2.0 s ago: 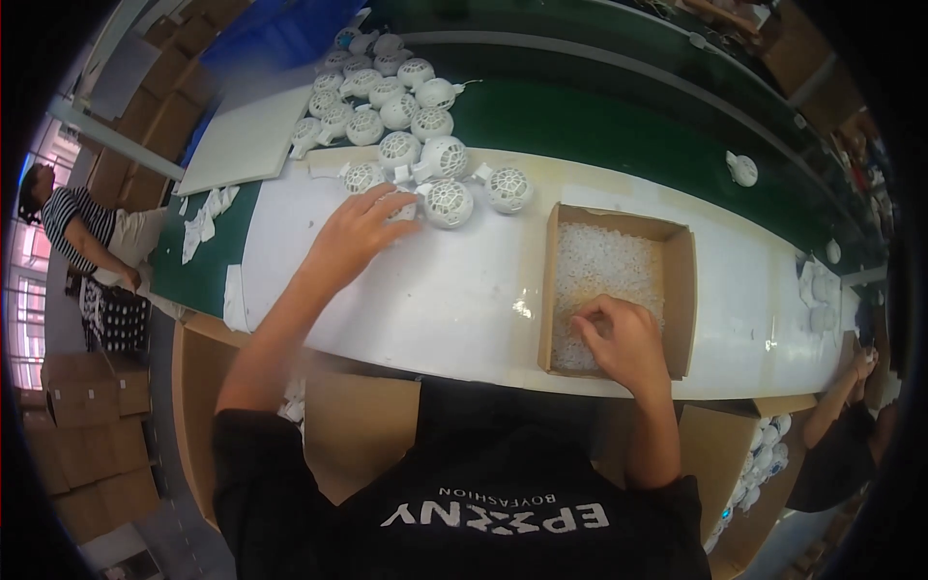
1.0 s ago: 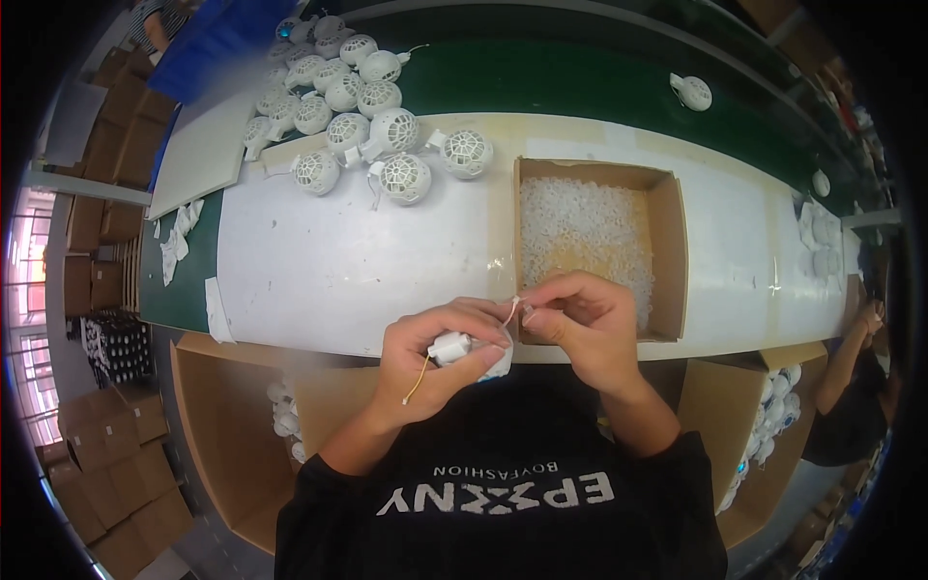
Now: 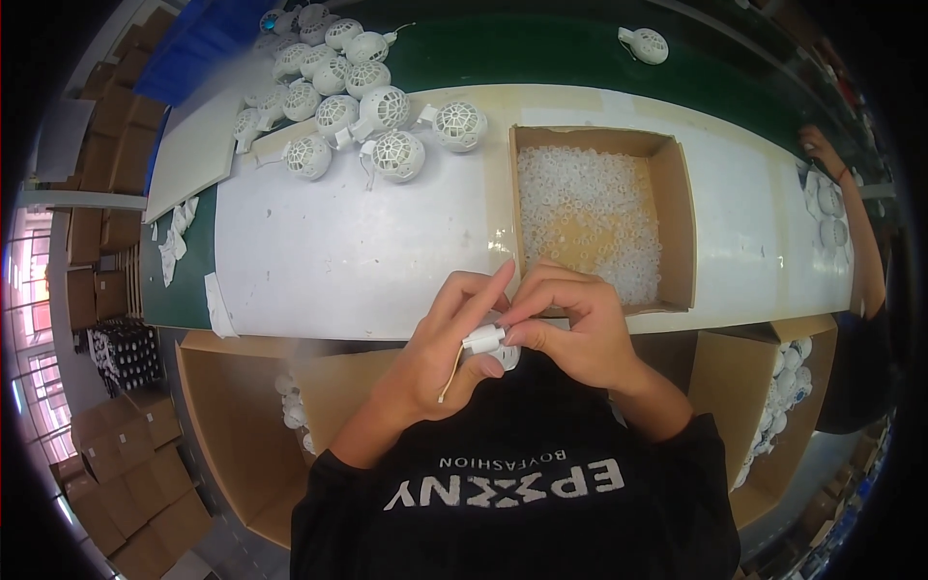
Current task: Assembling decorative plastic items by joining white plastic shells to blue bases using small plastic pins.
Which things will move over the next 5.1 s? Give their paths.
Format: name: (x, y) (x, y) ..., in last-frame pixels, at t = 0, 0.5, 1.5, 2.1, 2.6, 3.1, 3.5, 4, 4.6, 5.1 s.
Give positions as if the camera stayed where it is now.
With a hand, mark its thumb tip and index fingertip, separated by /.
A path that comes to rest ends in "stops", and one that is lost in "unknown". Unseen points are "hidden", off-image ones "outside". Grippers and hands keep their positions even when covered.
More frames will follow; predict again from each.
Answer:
white lattice ball with blue base: (490, 352) (504, 385) (411, 328) (470, 340) (491, 345) (502, 379) (426, 373) hidden hidden hidden
white lattice ball with blue base: (397, 155) (397, 155) (397, 155) (397, 155) (397, 155) (397, 155) (397, 155) (397, 155) (384, 273) (464, 354)
small translucent plastic pin: hidden hidden (566, 243) (528, 306) hidden hidden hidden hidden hidden hidden
small translucent plastic pin: hidden hidden hidden hidden hidden hidden hidden hidden (567, 232) (520, 277)
left hand: (518, 373)/(508, 264) (521, 351)/(533, 283) (374, 299)/(412, 294) (479, 328)/(479, 316) (491, 327)/(503, 273) (508, 337)/(536, 306) (423, 349)/(422, 312) (318, 305)/(291, 257) (352, 258)/(360, 234) (450, 324)/(478, 288)
right hand: (506, 345)/(507, 325) (535, 336)/(533, 325) (576, 249)/(581, 247) (530, 320)/(522, 297) (513, 330)/(503, 310) (533, 330)/(545, 326) (524, 314)/(525, 298) (577, 248)/(585, 243) (578, 240)/(571, 224) (544, 285)/(533, 270)

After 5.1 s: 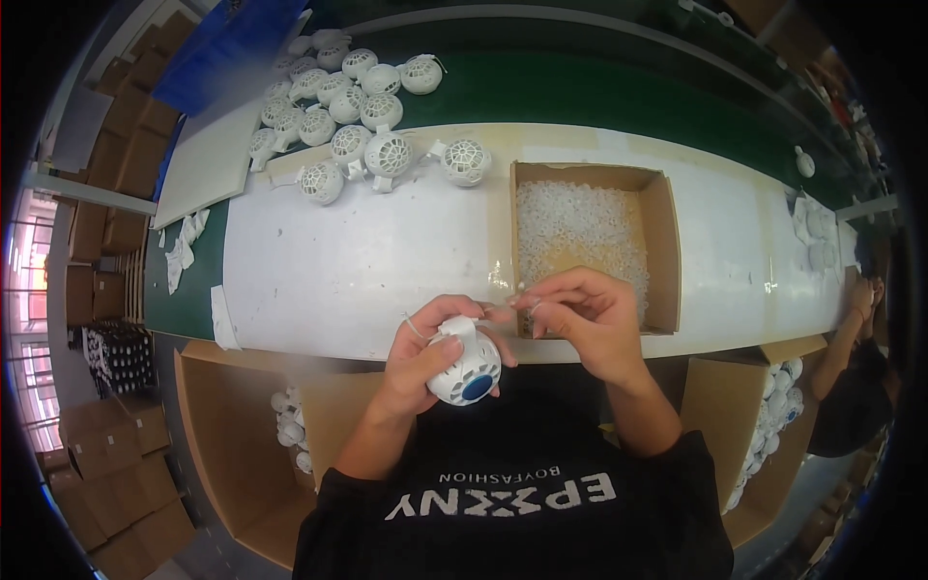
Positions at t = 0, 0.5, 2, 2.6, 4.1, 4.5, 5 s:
white lattice ball with blue base: (464, 368) (462, 376) (504, 409) (478, 379) (455, 329) (455, 327) (457, 320)
left hand: (451, 343)/(477, 311) (444, 355)/(473, 326) (481, 375)/(519, 321) (459, 344)/(474, 298) (464, 315)/(478, 300) stops
right hand: (538, 309)/(527, 296) (534, 316)/(522, 303) (525, 382)/(528, 364) (558, 289)/(559, 276) (560, 274)/(565, 273) (559, 272)/(555, 262) (563, 260)/(564, 251)

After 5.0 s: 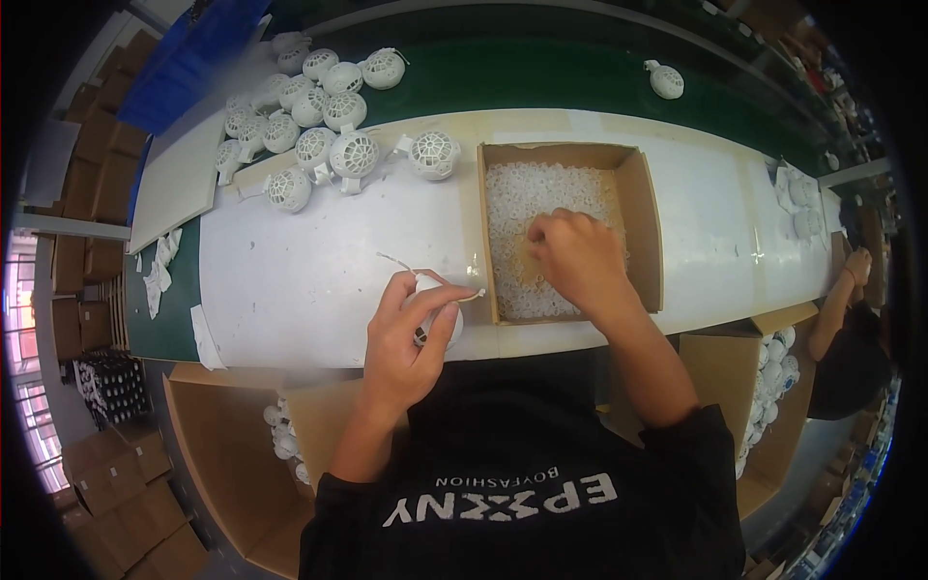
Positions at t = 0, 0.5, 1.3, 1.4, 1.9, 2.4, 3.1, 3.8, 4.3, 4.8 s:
white lattice ball with blue base: (435, 319) (433, 308) (458, 318) (453, 314) (479, 346) (492, 366) (503, 347) hidden hidden hidden
white lattice ball with blue base: (666, 81) (666, 81) (666, 81) (666, 81) (666, 81) (666, 81) (666, 81) (666, 81) (445, 55) (386, 305)
small translucent plastic pin: hidden (499, 292) (496, 314) (491, 318) (502, 307) (524, 326) hidden hidden hidden hidden
left hand: (449, 306)/(458, 294) (462, 307)/(468, 292) (488, 314)/(459, 247) (487, 319)/(445, 240) (531, 368)/(467, 260) (533, 398)/(499, 275) (536, 353)/(506, 267) (277, 321)/(269, 299) (458, 79)/(437, 52) (358, 271)/(381, 217)
right hand: (542, 246)/(542, 237) (514, 297)/(509, 285) (501, 319)/(501, 302) (500, 326)/(499, 309) (515, 314)/(513, 297) (539, 328)/(537, 317) (541, 309)/(539, 303) (530, 268)/(535, 262) (528, 264)/(527, 259) (526, 275)/(521, 266)

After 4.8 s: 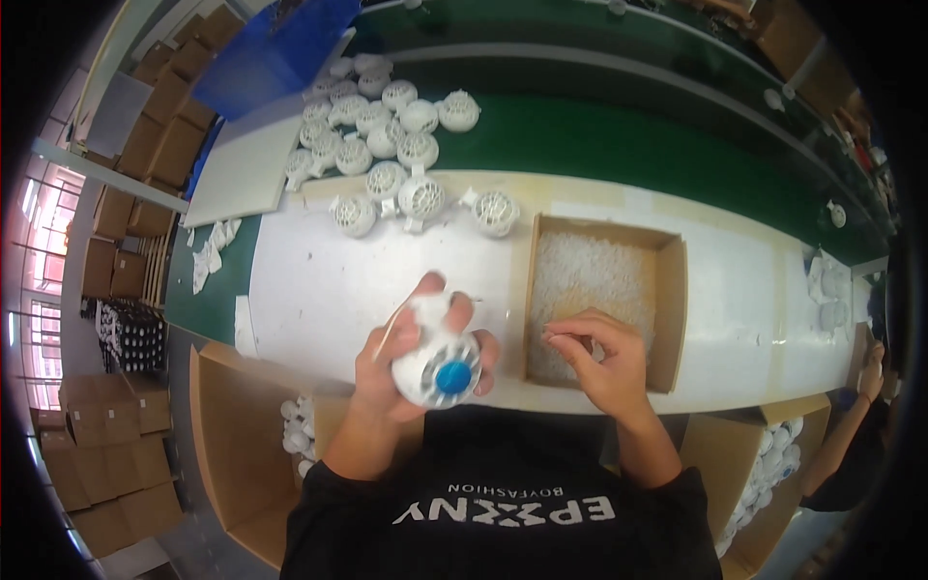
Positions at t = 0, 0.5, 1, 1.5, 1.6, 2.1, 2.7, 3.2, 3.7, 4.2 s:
white lattice ball with blue base: (436, 365) (444, 434) (463, 418) (485, 389) (486, 398) (492, 426) (495, 422) (501, 418) (476, 404) (477, 390)
small translucent plastic pin: (547, 335) (504, 377) (511, 366) (505, 364) (504, 368) hidden hidden hidden hidden hidden
left hand: (412, 320)/(439, 274) (399, 387)/(433, 367) (448, 392)/(467, 357) (492, 392)/(490, 364) (487, 396)/(487, 368) (486, 387)/(500, 373) (498, 449)/(510, 368) (533, 457)/(535, 368) (475, 454)/(484, 355) (451, 367)/(462, 365)
right hand: (555, 341)/(552, 333) (509, 376)/(496, 364) (511, 377)/(505, 364) (510, 370)/(504, 359) (509, 374)/(502, 365) (518, 391)/(524, 378) (518, 434)/(512, 402) (511, 423)/(506, 397) (583, 336)/(587, 322) (582, 324)/(583, 323)

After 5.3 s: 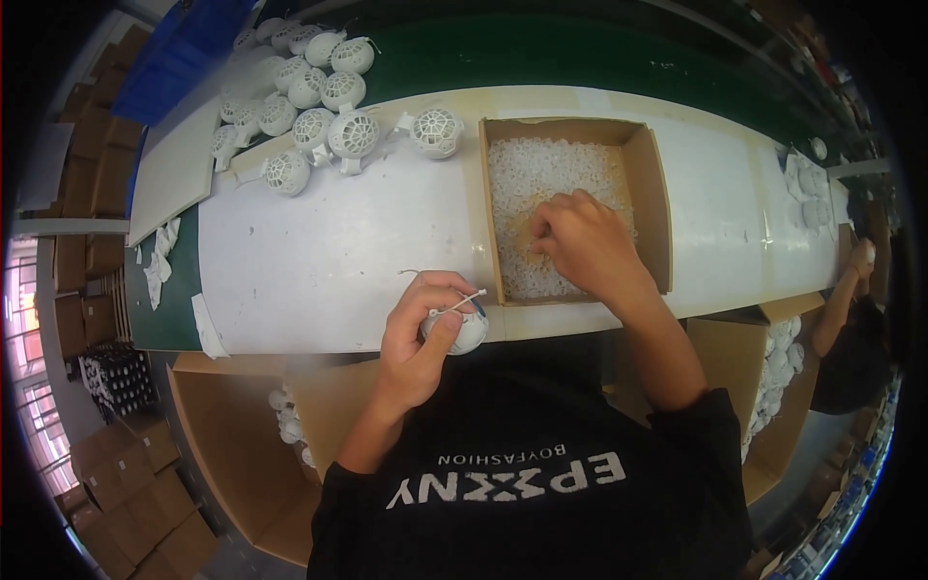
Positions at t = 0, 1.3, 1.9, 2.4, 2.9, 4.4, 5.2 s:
white lattice ball with blue base: (457, 326) (470, 322) (476, 343) (497, 340) (499, 373) hidden hidden
white lattice ball: (286, 173) (286, 173) (286, 173) (286, 173) (286, 173) (286, 173) (310, 242)
white lattice ball: (352, 57) (352, 57) (352, 57) (352, 57) (352, 57) (352, 57) (354, 76)
white lattice ball: (277, 115) (277, 115) (277, 115) (277, 115) (277, 115) (283, 116) (279, 180)
left hand: (455, 311)/(465, 306) (487, 319)/(489, 292) (506, 348)/(488, 257) (526, 327)/(503, 245) (515, 330)/(524, 269) (293, 98)/(272, 99) (302, 187)/(290, 166)
right hand: (544, 240)/(550, 236) (499, 313)/(495, 299) (510, 306)/(510, 294) (526, 292)/(541, 287) (548, 318)/(562, 310) (538, 243)/(539, 235) (322, 88)/(323, 66)

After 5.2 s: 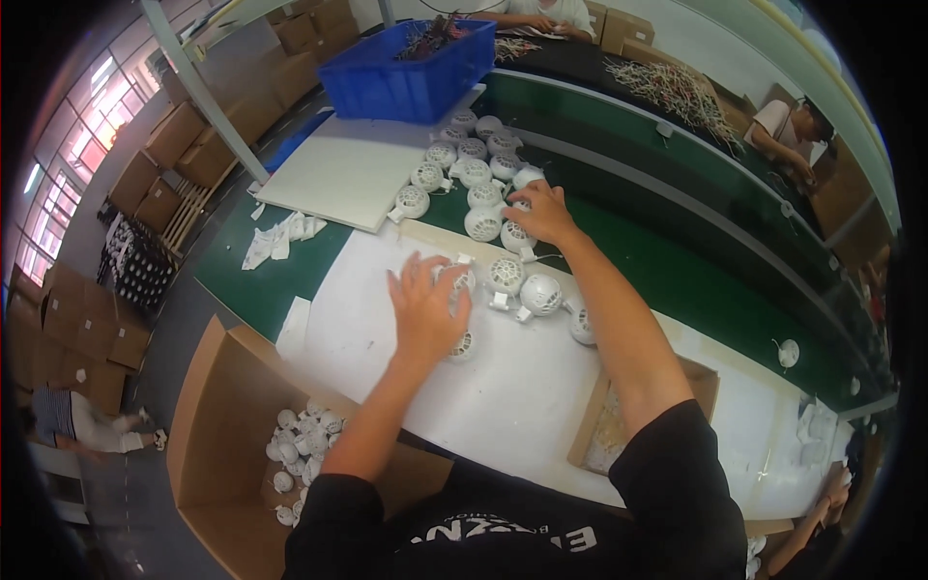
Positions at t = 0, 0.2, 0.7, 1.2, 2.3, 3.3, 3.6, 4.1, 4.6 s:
white lattice ball: (461, 345) (455, 346) (438, 348) stops
white lattice ball: (506, 274) (497, 278) (484, 329) stops
white lattice ball: (518, 235) (518, 235) (496, 271) hidden (456, 323) stops
white lattice ball: (534, 221) (532, 223) (535, 305) (532, 315) (535, 324) stops
white lattice ball with blue base: (528, 178) (528, 178) (528, 178) (528, 178) (509, 223) hidden hidden hidden hidden
white lattice ball with blue base: (483, 223) (483, 223) (504, 231) (513, 245) (450, 319) stops
white lattice ball: (458, 278) (446, 274) (417, 282) stops
white lattice ball: (484, 197) (484, 197) (484, 197) (484, 197) (443, 219) (452, 285) (452, 285) (452, 285) hidden
white lattice ball: (412, 202) (412, 202) (412, 202) (412, 202) (400, 232) (387, 275) (387, 275) (387, 275) hidden
white lattice ball: (474, 173) (474, 173) (474, 173) (474, 173) (458, 186) hidden hidden hidden hidden
white lattice ball: (505, 165) (505, 165) (505, 165) (505, 165) (487, 190) (500, 314) stops
white lattice ball: (441, 155) (441, 155) (441, 155) (441, 155) (441, 155) (441, 155) (426, 166) (415, 210) hidden
white lattice ball: (471, 151) (471, 151) (471, 151) (471, 151) (471, 151) (471, 151) (457, 175) (470, 231) (438, 283)
white lattice ball: (502, 144) (502, 144) (502, 144) (502, 144) (502, 144) (486, 151) (493, 175) (512, 253) (505, 295)
white lattice ball: (452, 136) (452, 136) (452, 136) (452, 136) (452, 136) (456, 149) (458, 153) (456, 209) (476, 251)
white lattice ball: (489, 128) (489, 128) (489, 128) (489, 128) (489, 128) (503, 147) (507, 152) (548, 249) (561, 276)
white lattice ball: (463, 120) (463, 120) (463, 120) (463, 120) (463, 120) (461, 123) (476, 141) (501, 212) (519, 258)
left hand: (464, 292)/(465, 269) (501, 296)/(503, 270) (514, 250)/(515, 225) (519, 259)/(526, 241) (454, 190)/(436, 188) (462, 143)/(449, 118) (471, 165)/(467, 132) (479, 212)/(466, 204) (467, 245)/(463, 224)
right hand: (507, 213)/(515, 193) (509, 216)/(512, 207) (532, 295)/(537, 278) (536, 311)/(542, 297) (470, 201)/(464, 183) (473, 122)/(476, 113) (473, 135)/(471, 125) (496, 204)/(489, 208) (540, 248)/(534, 239)

